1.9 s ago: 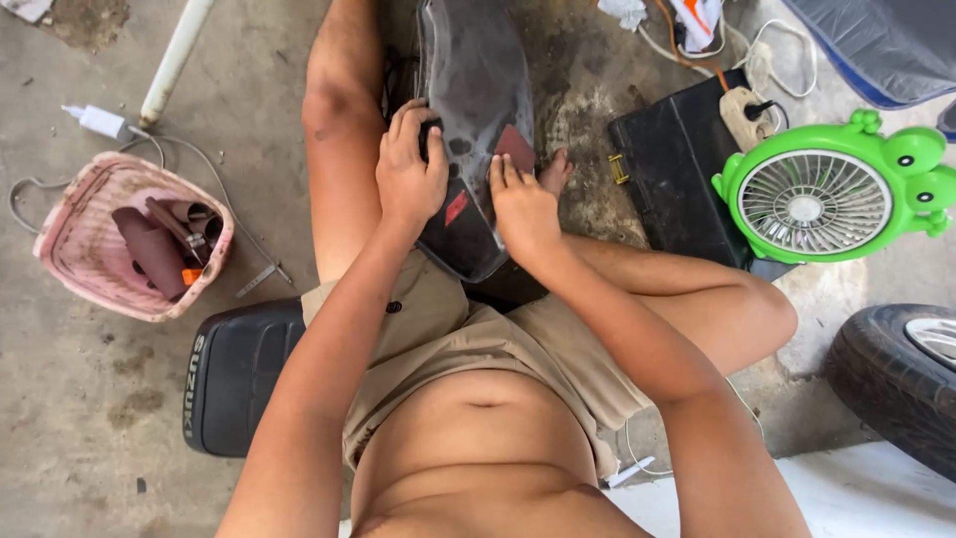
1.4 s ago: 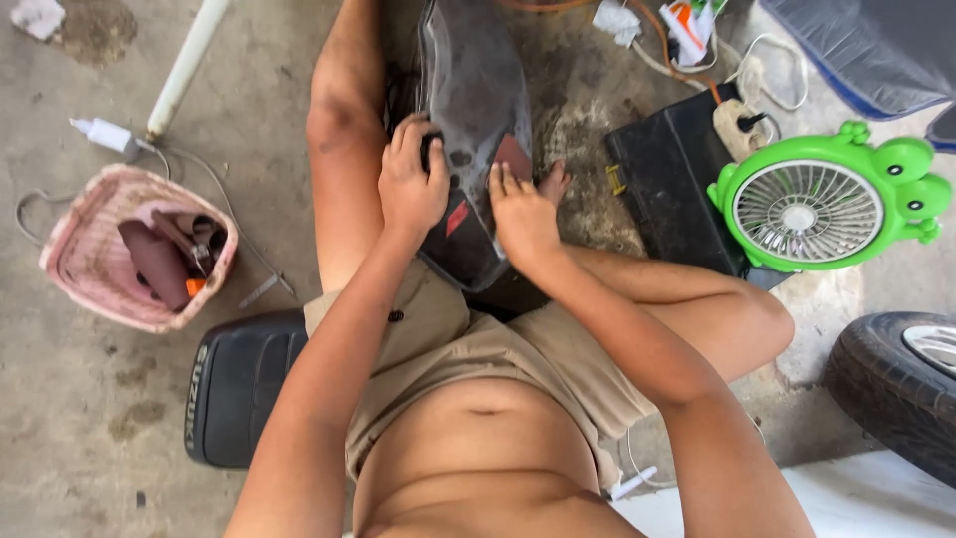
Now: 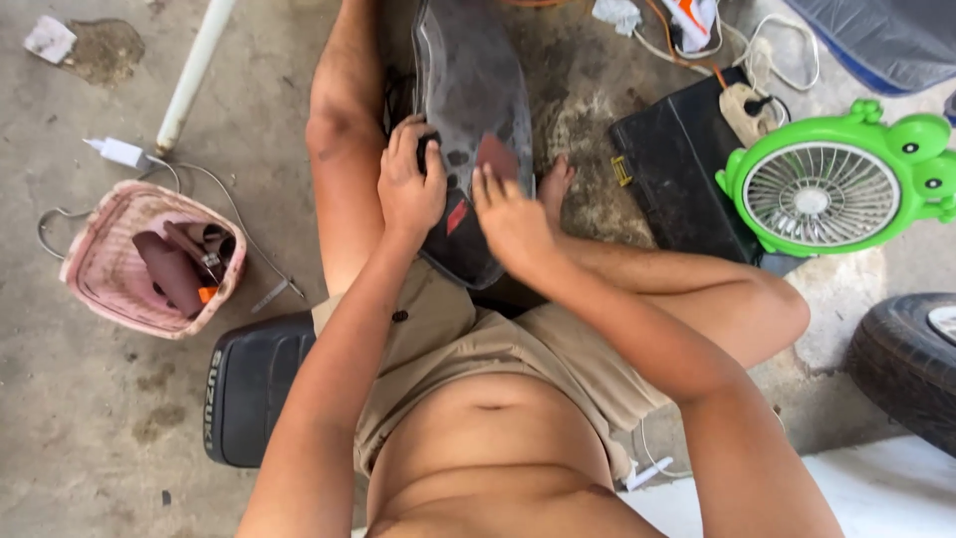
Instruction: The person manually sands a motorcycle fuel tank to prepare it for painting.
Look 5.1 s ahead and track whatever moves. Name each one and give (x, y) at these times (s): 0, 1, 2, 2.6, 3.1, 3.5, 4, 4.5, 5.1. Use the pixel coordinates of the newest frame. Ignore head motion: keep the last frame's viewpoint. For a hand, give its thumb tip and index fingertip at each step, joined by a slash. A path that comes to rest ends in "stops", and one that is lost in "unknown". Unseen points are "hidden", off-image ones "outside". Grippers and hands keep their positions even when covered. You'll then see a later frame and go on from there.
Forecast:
reddish-brown sandpaper piece: (496, 160) (495, 169) (483, 176) (511, 226) (504, 207) (500, 197) (498, 189) (499, 183) (499, 181)
right hand: (493, 204)/(475, 170) (491, 206)/(476, 175) (477, 220)/(460, 187) (493, 242)/(486, 222) (489, 228)/(470, 217) (480, 218)/(462, 205) (482, 224)/(466, 199) (482, 218)/(467, 191) (486, 216)/(467, 196)

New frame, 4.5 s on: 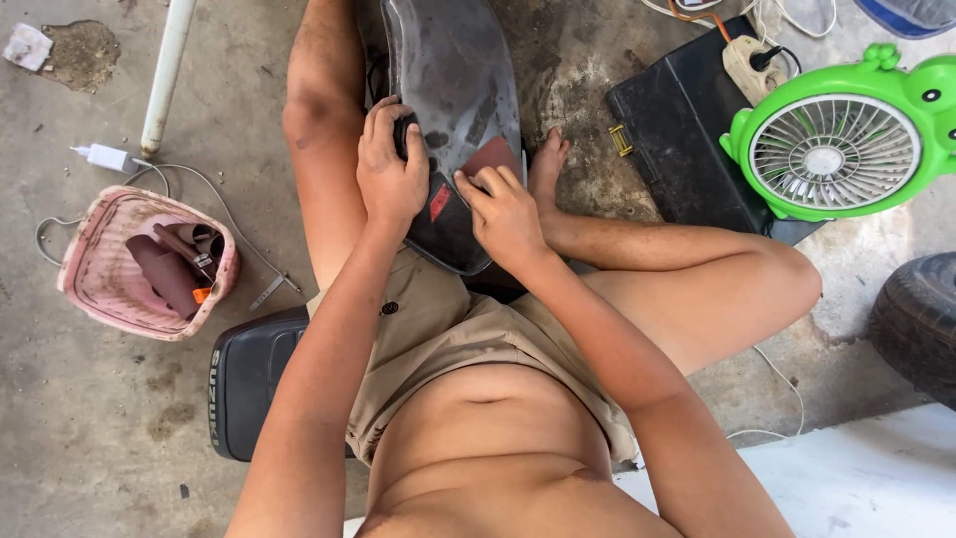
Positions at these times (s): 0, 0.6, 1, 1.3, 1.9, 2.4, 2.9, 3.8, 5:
right hand: (474, 201)/(456, 173) (479, 199)/(457, 179) (481, 204)/(458, 180) (475, 200)/(457, 176) (485, 207)/(465, 178) (490, 208)/(466, 190) (489, 214)/(463, 197) (490, 214)/(463, 197) (490, 203)/(460, 183)

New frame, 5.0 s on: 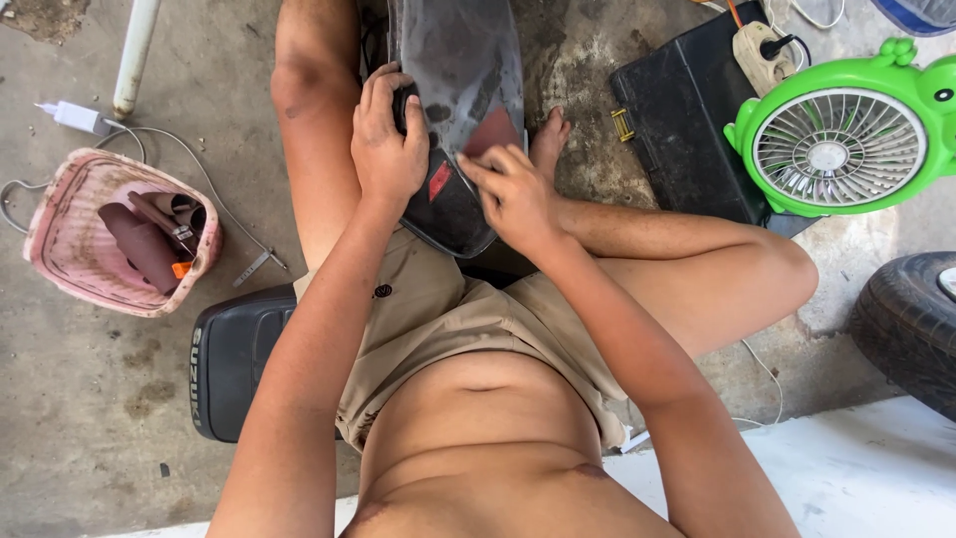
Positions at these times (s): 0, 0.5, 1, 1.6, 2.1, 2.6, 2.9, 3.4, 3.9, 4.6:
reddish-brown sandpaper piece: (490, 136) (488, 145) (486, 123) (494, 120) (496, 109) (470, 134) (477, 120) (466, 124) (468, 98) (559, 120)
left hand: (413, 106)/(409, 83) (412, 107)/(406, 86) (407, 108)/(407, 87) (407, 104)/(407, 89) (401, 103)/(402, 90) (396, 95)/(396, 83) (386, 94)/(399, 83) (378, 93)/(398, 82) (384, 97)/(401, 86) (389, 101)/(383, 85)
right hand: (487, 182)/(457, 160) (478, 180)/(451, 157) (471, 152)/(450, 130) (479, 138)/(460, 124) (483, 130)/(459, 116) (449, 162)/(425, 153) (455, 148)/(435, 134) (450, 154)/(425, 145) (447, 125)/(428, 118) (603, 104)/(604, 93)

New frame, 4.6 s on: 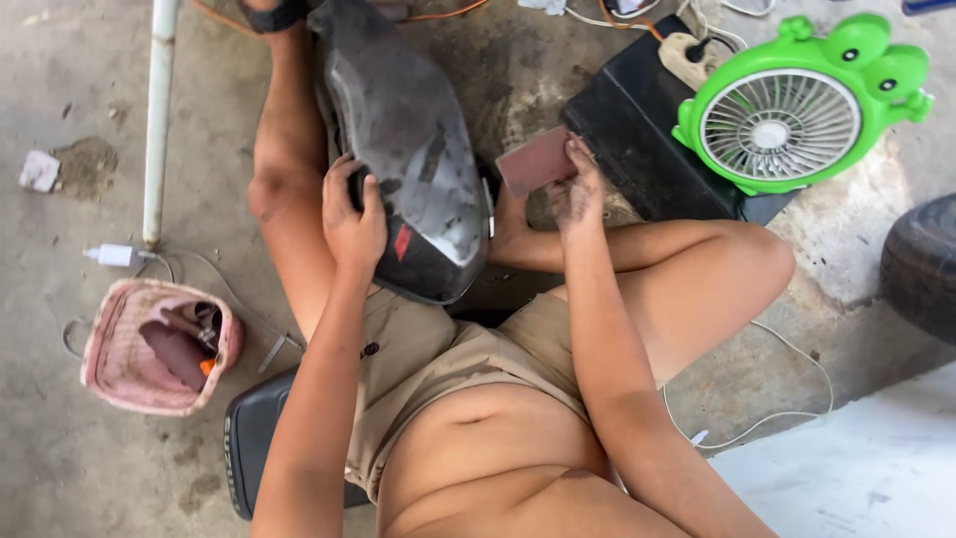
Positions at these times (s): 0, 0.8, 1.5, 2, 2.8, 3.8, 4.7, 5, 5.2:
dark grey motorcycle fuel tank: (409, 161) (424, 142) (424, 142) (424, 142) (431, 137) (417, 154) (420, 158) (430, 161) (432, 165)
reddish-brown sandpaper piece: (536, 161) (512, 168) (473, 169) (453, 196) (466, 223) hidden hidden hidden hidden
left hand: (370, 177)/(364, 166) (495, 153)/(491, 144) (448, 146)/(457, 136) (388, 174)/(445, 152) (417, 161)/(417, 161) (420, 162)/(366, 152) (412, 174)/(370, 161) (399, 178)/(353, 145) (403, 184)/(404, 131)
right hand: (573, 139)/(574, 129) (561, 150)/(538, 145) (503, 197)/(499, 179) (489, 214)/(481, 208) (462, 212)/(466, 214) (471, 141)/(495, 145) (480, 150)/(491, 171) (482, 148)/(509, 149) (477, 177)/(491, 163)

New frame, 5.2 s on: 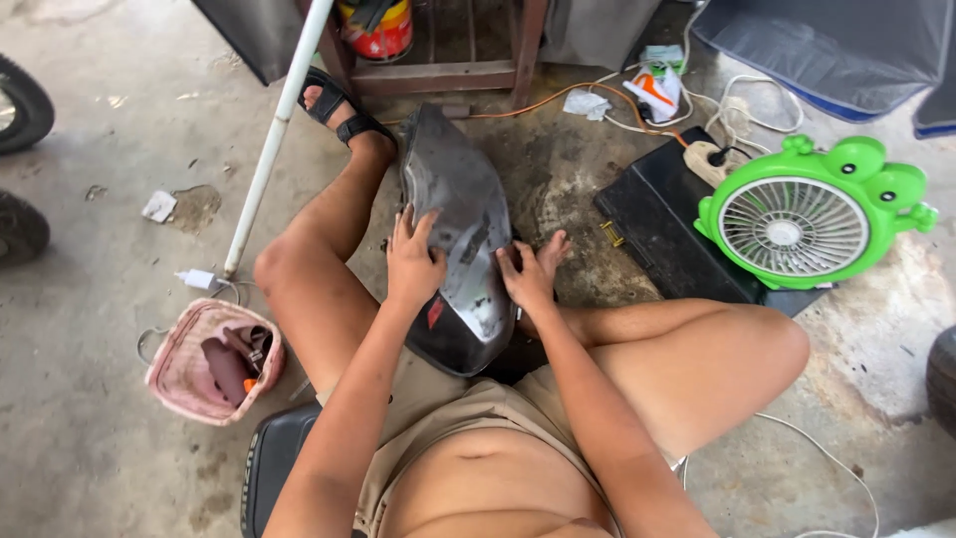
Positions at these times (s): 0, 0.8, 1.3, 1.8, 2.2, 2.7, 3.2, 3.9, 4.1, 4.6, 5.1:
reddish-brown sandpaper piece: hidden (476, 253) (478, 261) (479, 269) (480, 275) hidden hidden hidden (462, 271) (464, 259) (468, 262)
left hand: (430, 251)/(436, 209) (441, 220)/(447, 219) (440, 219)/(446, 214) (439, 220)/(445, 213) (436, 218)/(440, 210) (423, 210)/(427, 199) (417, 201)/(425, 196) stops
right hand: (499, 253)/(515, 243) (458, 247)/(483, 214) (465, 246)/(474, 216) (464, 250)/(470, 221) (456, 262)/(458, 232) (440, 259)/(441, 230) (439, 256)/(437, 224) (459, 198)/(473, 181) (435, 267)/(446, 227) (439, 255)/(448, 220) (442, 268)/(439, 233)

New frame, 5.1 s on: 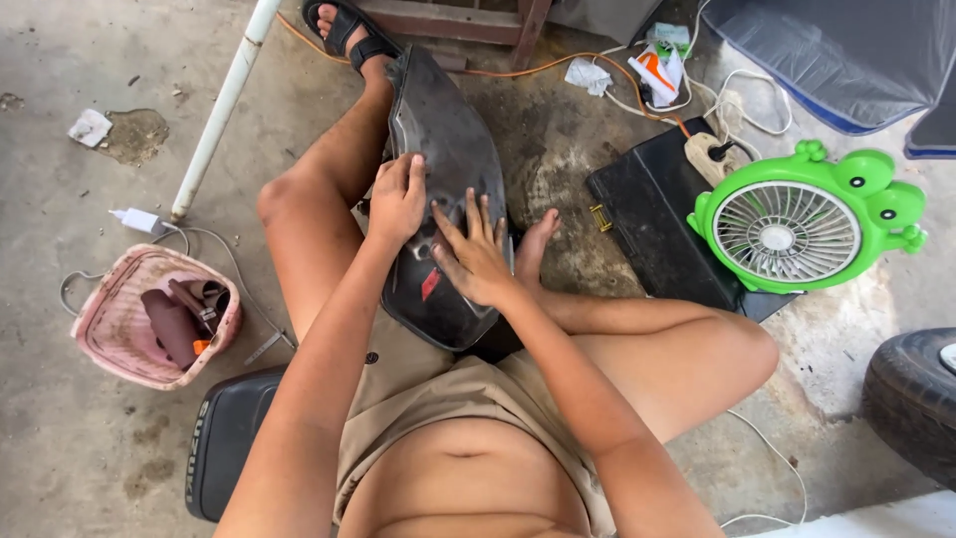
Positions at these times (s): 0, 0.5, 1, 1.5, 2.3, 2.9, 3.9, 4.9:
reddish-brown sandpaper piece: (464, 238) (467, 241) (470, 245) (481, 244) (496, 247) (522, 238) (485, 238) hidden
left hand: (418, 160)/(425, 161) (417, 159)/(423, 163) (422, 164)/(425, 163) (425, 166)/(426, 161) (428, 174)/(427, 166) stops
right hand: (436, 244)/(434, 203) (445, 245)/(445, 205) (447, 241)/(451, 198) (477, 237)/(469, 203) (482, 260)/(497, 233) (534, 226)/(539, 211) (486, 252)/(467, 231) (482, 237)/(473, 226)

